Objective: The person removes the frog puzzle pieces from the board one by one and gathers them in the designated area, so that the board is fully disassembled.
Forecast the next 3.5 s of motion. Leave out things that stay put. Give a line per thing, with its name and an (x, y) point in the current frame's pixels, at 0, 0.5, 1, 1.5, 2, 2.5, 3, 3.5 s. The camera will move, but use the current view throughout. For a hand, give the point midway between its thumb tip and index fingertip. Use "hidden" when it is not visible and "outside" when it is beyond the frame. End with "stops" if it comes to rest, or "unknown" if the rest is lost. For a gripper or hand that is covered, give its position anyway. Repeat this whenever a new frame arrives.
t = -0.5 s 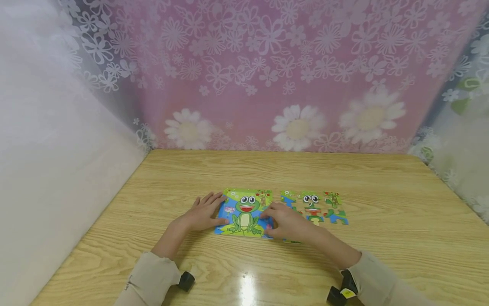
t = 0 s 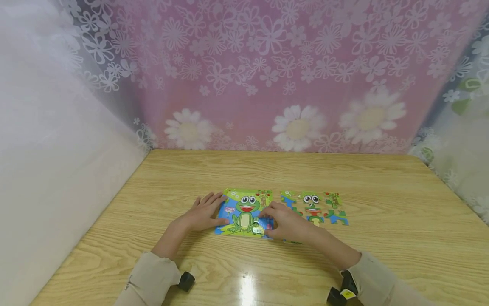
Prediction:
blue and green corner puzzle piece: (262, 227) (263, 226) (266, 222) (295, 221) (324, 225) (341, 233) (344, 237) (344, 237)
right hand: (266, 225) (266, 226) (273, 222) (301, 221) (330, 225) (347, 235) (350, 239) (349, 240)

